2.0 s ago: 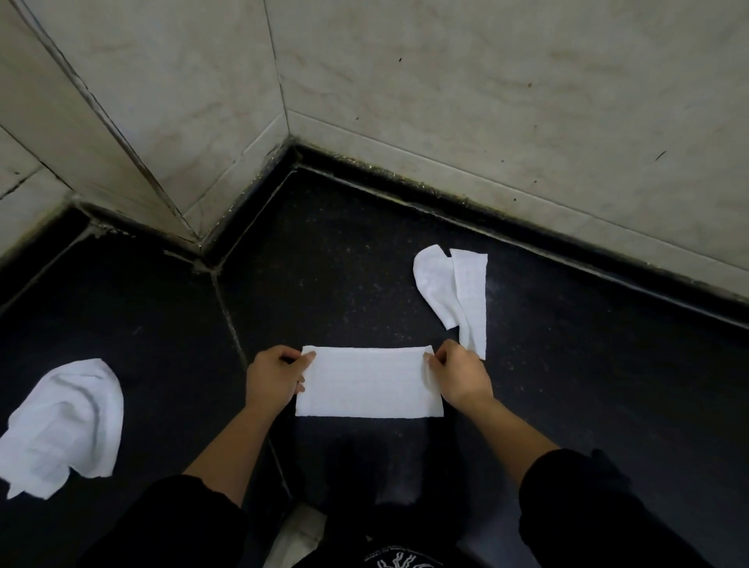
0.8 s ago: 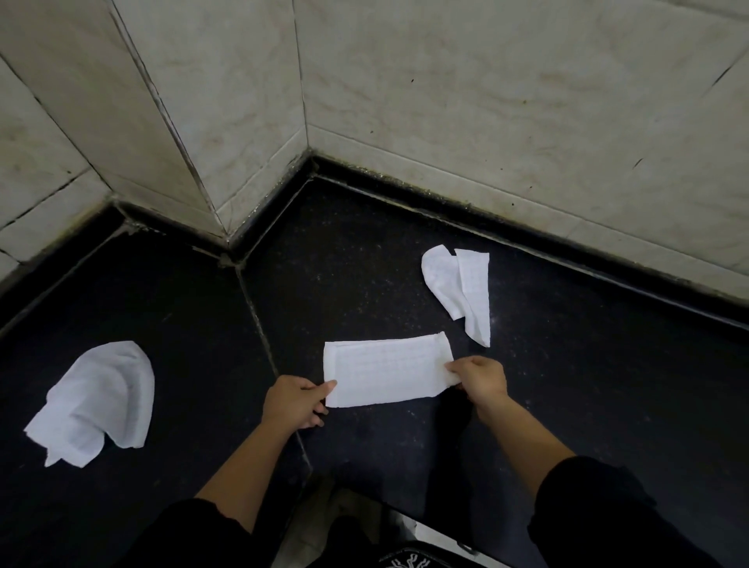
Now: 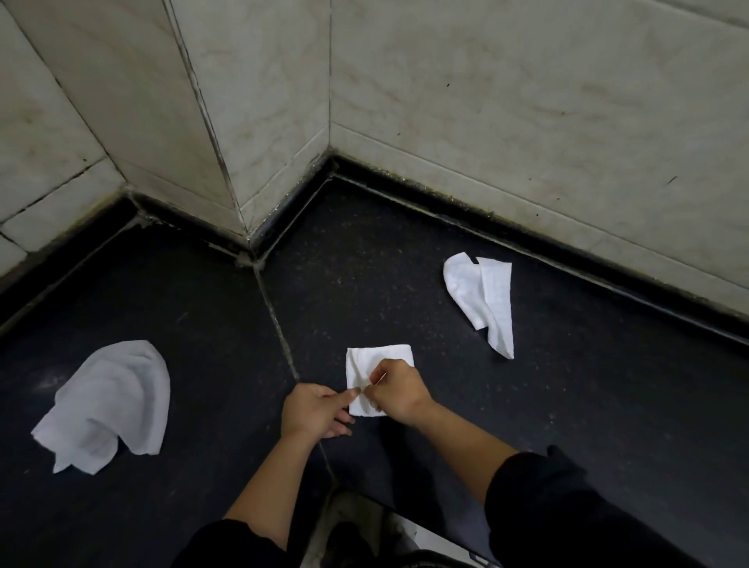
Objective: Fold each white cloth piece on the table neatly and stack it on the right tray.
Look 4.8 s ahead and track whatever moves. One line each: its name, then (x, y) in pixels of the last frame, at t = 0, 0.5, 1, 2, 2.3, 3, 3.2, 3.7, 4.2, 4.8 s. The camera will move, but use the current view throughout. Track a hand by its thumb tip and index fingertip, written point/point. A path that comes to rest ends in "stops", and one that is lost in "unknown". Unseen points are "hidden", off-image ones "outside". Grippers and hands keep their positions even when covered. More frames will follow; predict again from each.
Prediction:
white cloth: (377, 372) (378, 376) (381, 381) (481, 377) (599, 436) outside outside outside outside outside
left hand: (360, 390)/(348, 410) (347, 375)/(348, 406) (360, 386)/(351, 408) (463, 372)/(464, 368) (577, 425)/(575, 418) outside outside outside outside outside
right hand: (369, 387)/(372, 384) (367, 382)/(364, 389) (402, 376)/(409, 375) (518, 381)/(515, 374) (651, 448)/(647, 448) outside outside outside outside outside

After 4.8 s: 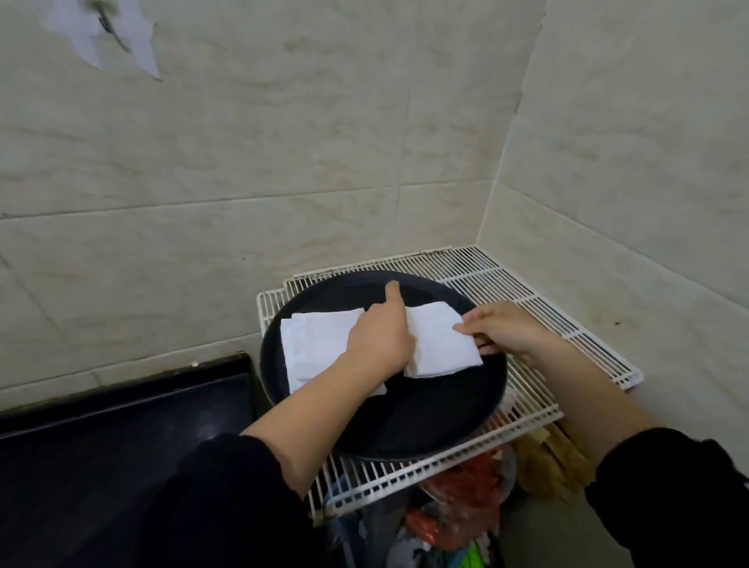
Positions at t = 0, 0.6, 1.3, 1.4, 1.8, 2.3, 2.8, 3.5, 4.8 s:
white cloth: (438, 341) (434, 355) (424, 364) (424, 364) hidden hidden hidden hidden hidden
left hand: (401, 333)/(390, 282) (397, 348)/(400, 314) (135, 384)/(138, 362) (4, 457)/(7, 432) outside unknown
right hand: (455, 328)/(457, 328) (450, 342)/(456, 344) (221, 345)/(229, 348) (112, 404)/(120, 405) outside outside outside outside outside

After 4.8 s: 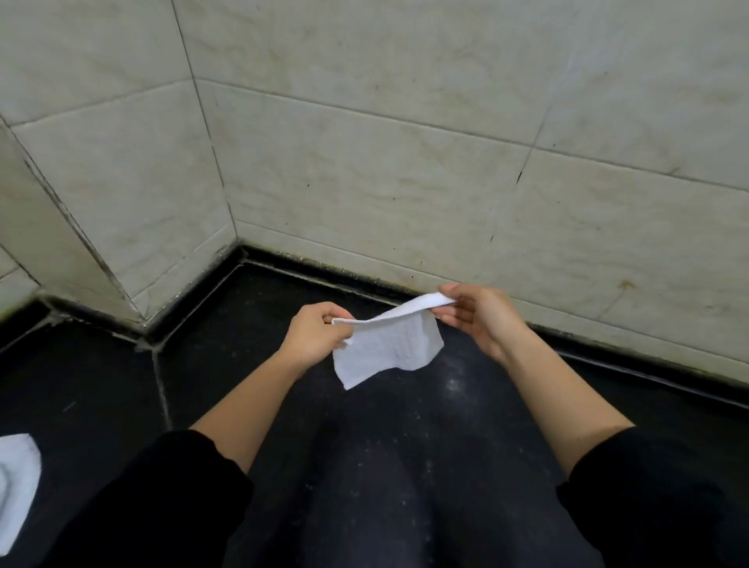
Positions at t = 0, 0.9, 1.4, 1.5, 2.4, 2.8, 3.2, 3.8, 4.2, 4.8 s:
white cloth: (389, 340) (393, 415) (385, 444) (385, 440) (381, 433) (381, 429) (382, 432) (383, 431) (379, 430) (352, 425)
left hand: (346, 330)/(354, 324) (344, 452)/(346, 444) (336, 467)/(335, 457) (336, 448)/(333, 437) (332, 402)/(322, 392) (341, 433)/(314, 410) (333, 448)/(314, 421) stops
right hand: (447, 291)/(437, 290) (499, 452)/(467, 451) (447, 458)/(449, 461) (446, 439)/(449, 447) (436, 395)/(444, 417) (438, 440)/(444, 450) (445, 455)/(451, 464) (430, 439)/(439, 446) (422, 421)/(425, 419) (337, 426)/(337, 427)

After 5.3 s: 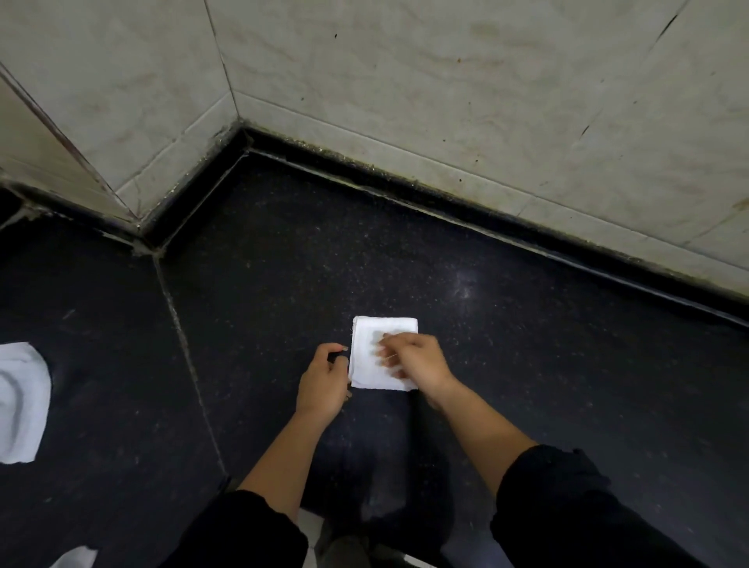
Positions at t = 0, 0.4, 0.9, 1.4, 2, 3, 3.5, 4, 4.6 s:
white cloth: (382, 351) (384, 354) (382, 350) (383, 328) (503, 329) outside outside outside outside
left hand: (343, 357)/(345, 347) (357, 377)/(345, 348) (365, 380)/(350, 351) (375, 337)/(384, 336) (482, 328)/(487, 313) outside outside outside outside
right hand: (390, 337)/(384, 348) (407, 353)/(417, 362) (407, 343)/(407, 336) (402, 314)/(398, 303) (550, 337)/(552, 328) outside outside outside outside

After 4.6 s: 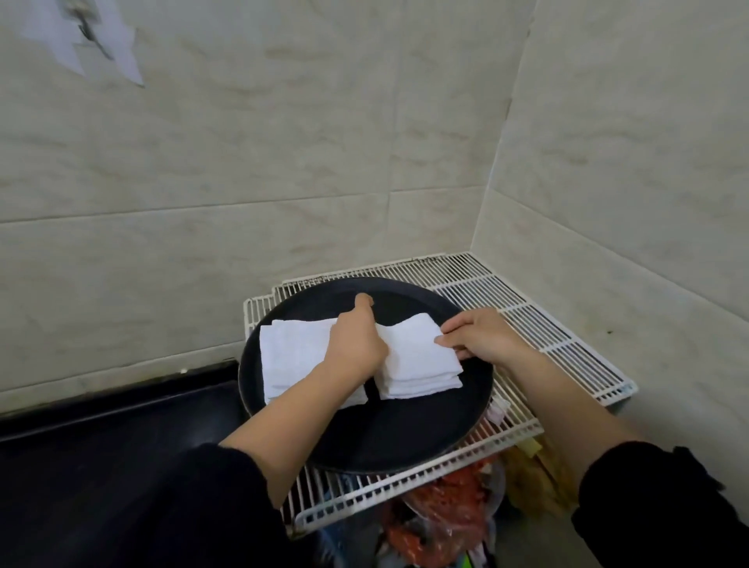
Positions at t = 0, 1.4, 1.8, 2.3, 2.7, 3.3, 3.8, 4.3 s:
left hand: (376, 340)/(370, 299) outside unknown
right hand: (437, 341)/(440, 332) outside outside unknown

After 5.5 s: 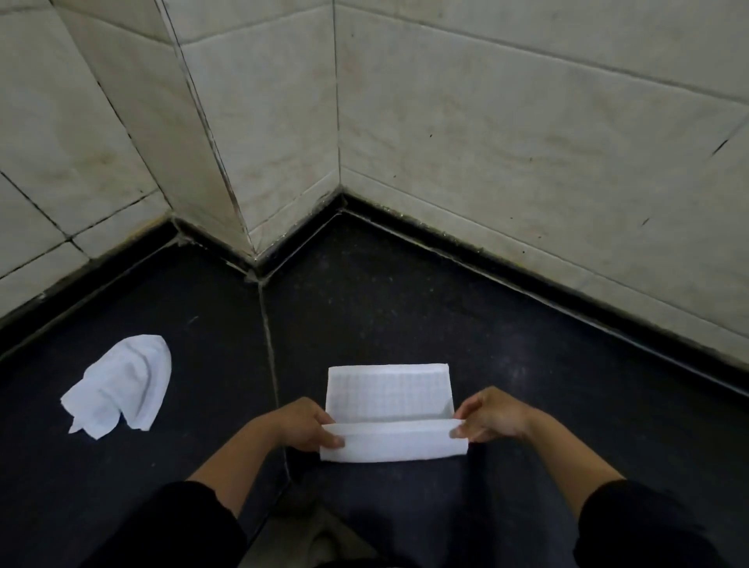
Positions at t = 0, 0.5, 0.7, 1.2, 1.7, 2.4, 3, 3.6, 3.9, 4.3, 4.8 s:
white cloth: (390, 412) (392, 397) (390, 395) (391, 392) (390, 395) (390, 393) (362, 392) (353, 389) stops
left hand: (346, 439)/(342, 438) (337, 385)/(333, 393) (335, 376)/(326, 388) (336, 372)/(318, 382) (340, 415)/(319, 411) (340, 417)/(320, 411) (333, 404)/(321, 410) (329, 401)/(325, 407) (328, 400)/(324, 407) (325, 398)/(324, 407) (327, 389)/(324, 410)
right hand: (452, 433)/(455, 426) (447, 383)/(451, 382) (443, 373)/(446, 373) (448, 368)/(459, 371) (441, 412)/(457, 405) (439, 394)/(447, 396) (383, 385)/(387, 380) (345, 397)/(344, 390) (340, 402)/(339, 396) (340, 403)/(340, 395) (380, 380)/(371, 375)

